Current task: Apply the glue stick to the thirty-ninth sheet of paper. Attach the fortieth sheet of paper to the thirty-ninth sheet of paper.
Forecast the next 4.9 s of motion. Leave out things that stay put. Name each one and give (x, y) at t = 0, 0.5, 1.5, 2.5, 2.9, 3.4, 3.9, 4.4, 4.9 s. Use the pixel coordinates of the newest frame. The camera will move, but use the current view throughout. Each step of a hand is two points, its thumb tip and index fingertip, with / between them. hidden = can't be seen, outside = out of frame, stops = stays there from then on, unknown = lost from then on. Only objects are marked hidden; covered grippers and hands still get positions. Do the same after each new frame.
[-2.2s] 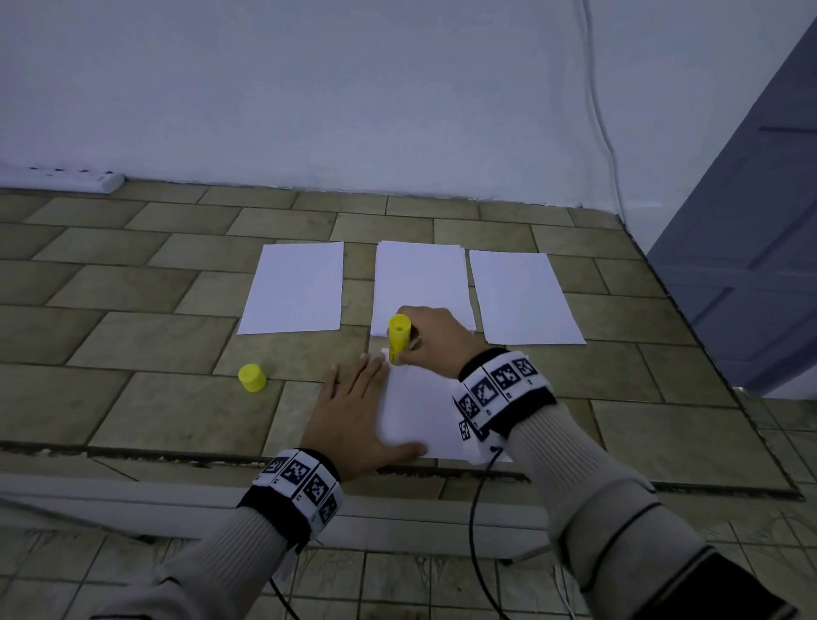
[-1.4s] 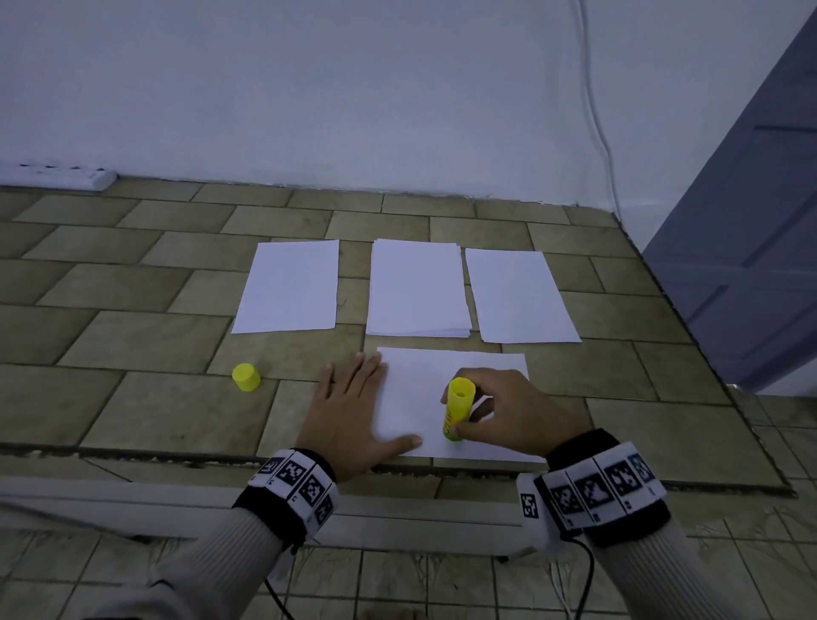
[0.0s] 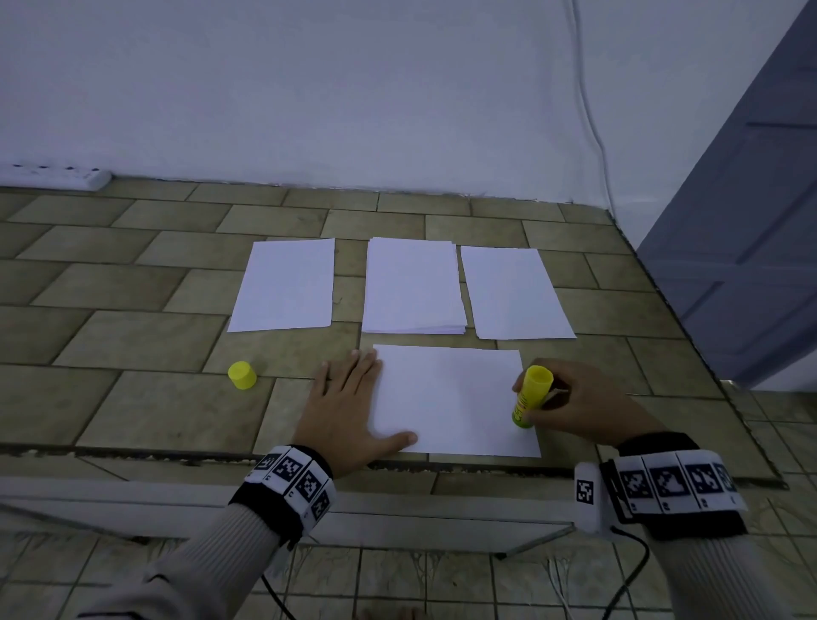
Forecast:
yellow glue stick: (531, 395) (516, 329) (591, 339) (593, 331) stops
white paper sheet: (514, 291) (514, 291) (514, 291) (514, 291) (509, 286) (503, 285) (455, 240) (433, 351) (441, 367)
left hand: (414, 431)/(377, 357) (414, 432)/(377, 357) (407, 425)/(370, 355) (405, 414)/(372, 357) (404, 416)/(372, 357) (404, 415)/(374, 355) (369, 332)/(382, 333) (374, 373)/(385, 346) (380, 372)/(388, 356)
right hand: (520, 417)/(517, 394) (508, 348)/(516, 326) (577, 355)/(596, 364) (491, 326)/(511, 317) (484, 329)/(510, 312) (504, 289)/(523, 296) (479, 292)/(484, 254) (488, 401)/(477, 362) (510, 381)/(504, 359)

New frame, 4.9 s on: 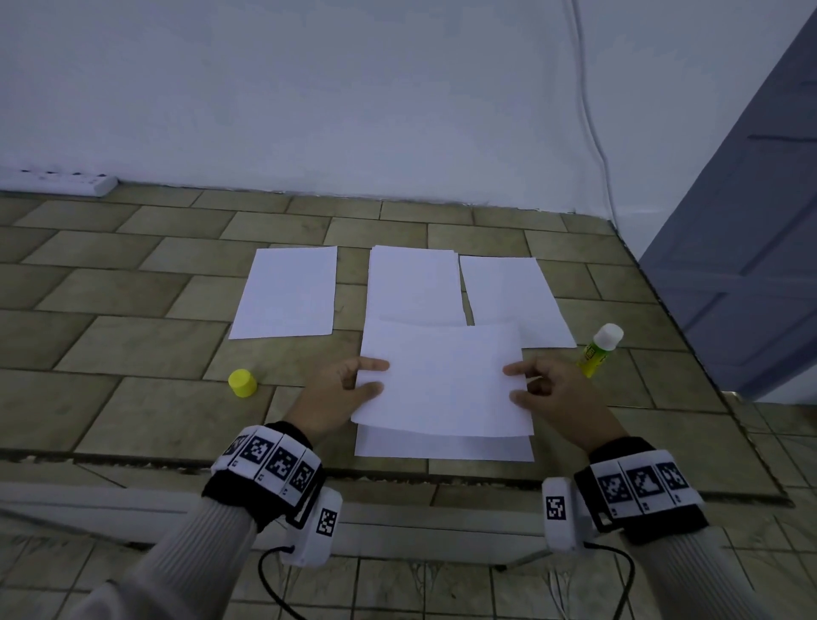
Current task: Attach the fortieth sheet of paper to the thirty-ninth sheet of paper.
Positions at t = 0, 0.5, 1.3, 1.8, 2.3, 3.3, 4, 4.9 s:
white paper sheet: (442, 378) (442, 401) (443, 402) (442, 402) (442, 404) (441, 413) stops
left hand: (380, 382)/(388, 365) (385, 411)/(390, 390) (385, 412)/(385, 391) (383, 413)/(382, 393) (382, 414)/(376, 388) (395, 399)/(373, 364) (391, 400)/(375, 364) (400, 400)/(374, 358)
right hand: (511, 392)/(505, 371) (509, 418)/(501, 393) (515, 419)/(505, 396) (514, 420)/(505, 396) (512, 418)/(502, 395) (423, 392)/(431, 355) (382, 401)/(397, 357) (457, 407)/(467, 363)

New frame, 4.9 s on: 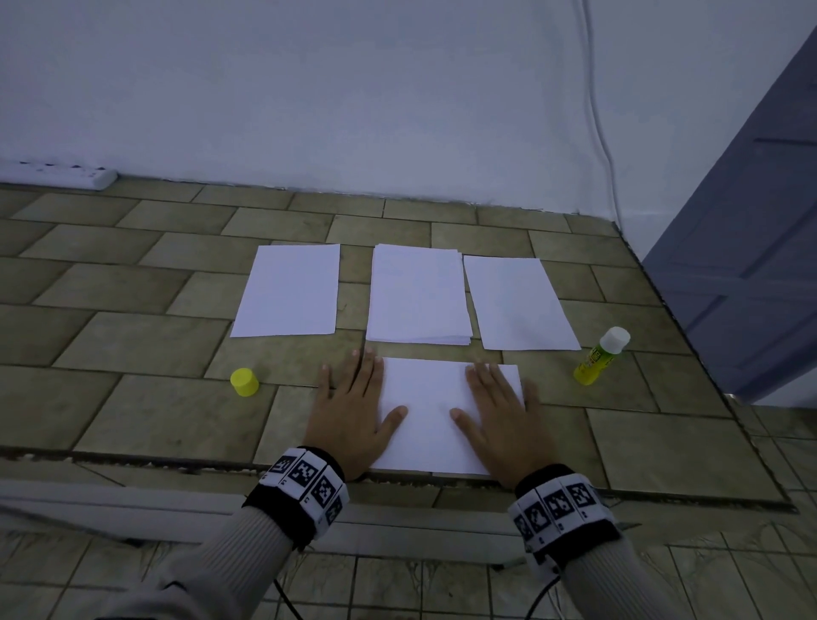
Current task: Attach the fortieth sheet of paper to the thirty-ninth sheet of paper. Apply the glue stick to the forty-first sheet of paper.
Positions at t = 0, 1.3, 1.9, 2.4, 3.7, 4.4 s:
white paper sheet: (442, 415) (452, 419) (437, 240) (418, 292) stops
white paper sheet: (291, 290) (291, 290) (291, 290) (291, 290) (291, 290) (289, 274)
left hand: (404, 402)/(377, 358) (408, 403)/(379, 355) (407, 404)/(375, 353) (408, 403)/(377, 352) (335, 310)/(303, 285) (310, 292)/(299, 295)
right hand: (461, 409)/(471, 364) (506, 366)/(491, 371) (509, 270)/(503, 254) (456, 317)/(458, 302) (595, 318)/(653, 307) (581, 345)/(594, 351)

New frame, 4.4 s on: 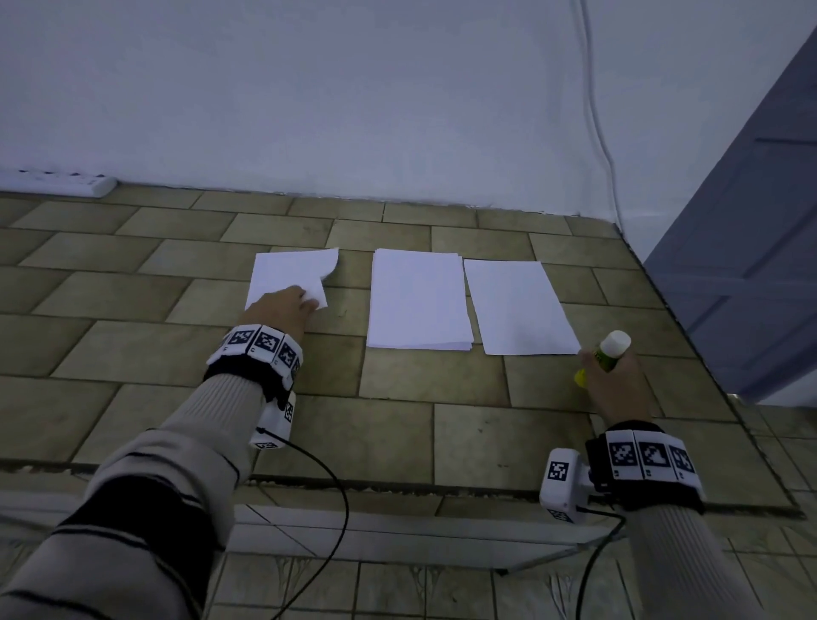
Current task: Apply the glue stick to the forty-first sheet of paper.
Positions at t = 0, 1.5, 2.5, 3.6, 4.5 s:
yellow glue stick: (604, 358) (520, 372) (372, 426) (381, 332) (444, 428)
white paper sheet: (288, 281) (451, 413) (431, 414) stops
left hand: (310, 299)/(299, 302) (411, 448)/(385, 379) (397, 456)/(380, 386) (403, 463)/(372, 373) (398, 456)/(370, 374)
right hand: (584, 350)/(597, 355) (508, 372)/(523, 351) (365, 443)/(362, 407) (384, 349)/(389, 341) (439, 443)/(431, 422)

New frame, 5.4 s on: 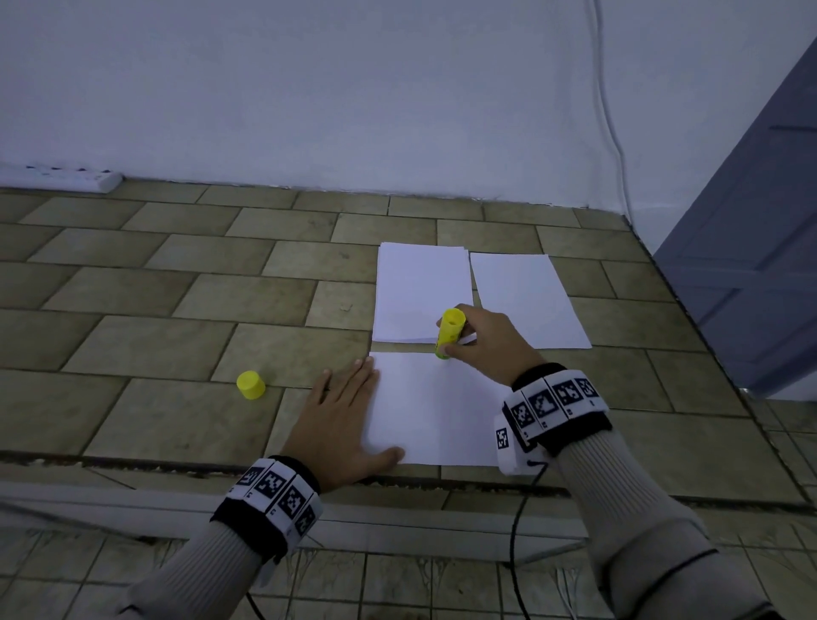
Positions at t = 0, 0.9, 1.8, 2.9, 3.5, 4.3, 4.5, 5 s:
yellow glue stick: (449, 332) (535, 425) (529, 327) (409, 333) (529, 342) (381, 373) (404, 374) (520, 380)
right hand: (444, 349)/(448, 344) (526, 442)/(515, 420) (514, 332)/(525, 330) (404, 346)/(412, 335) (521, 350)/(528, 342) (370, 388)/(378, 377) (394, 388)/(402, 382) (511, 392)/(513, 380)

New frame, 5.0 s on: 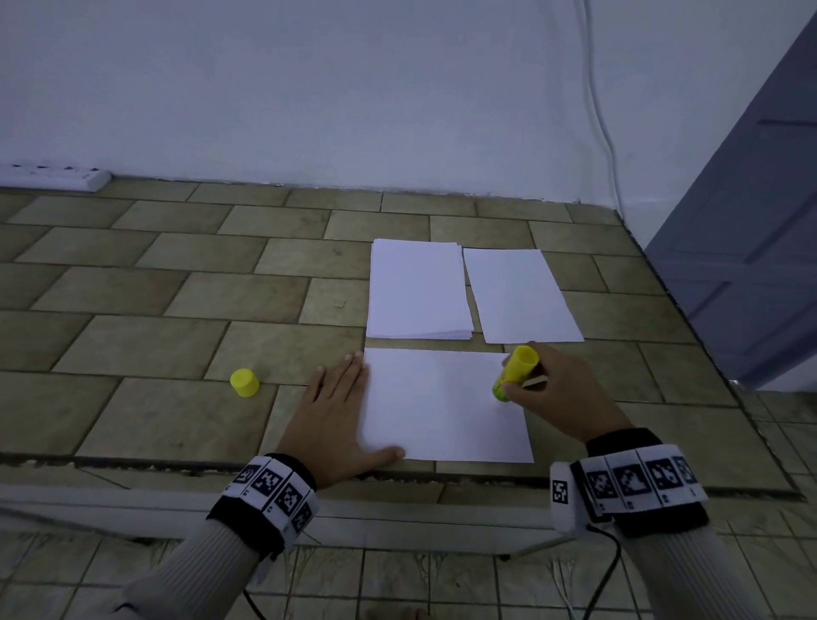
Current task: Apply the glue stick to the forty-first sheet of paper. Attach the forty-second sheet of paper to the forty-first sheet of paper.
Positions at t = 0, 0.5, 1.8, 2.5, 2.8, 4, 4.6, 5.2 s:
yellow glue stick: (513, 373) (421, 397) (538, 421) (487, 400) (497, 405) (591, 339) stops
white paper sheet: (521, 294) (521, 294) (521, 294) (521, 294) (521, 294) (521, 294) (514, 285) (493, 223)
left hand: (402, 449)/(364, 361) (405, 449)/(365, 362) (405, 451)/(364, 362) (405, 451)/(363, 361) (406, 452)/(364, 362) (402, 444)/(364, 360) (401, 438)/(365, 361) (379, 398)/(356, 344)
right hand: (505, 385)/(506, 374) (412, 411)/(414, 396) (528, 439)/(523, 417) (487, 411)/(491, 391) (497, 412)/(488, 387) (500, 370)/(510, 373) (498, 332)/(511, 331) (498, 239)/(502, 240)

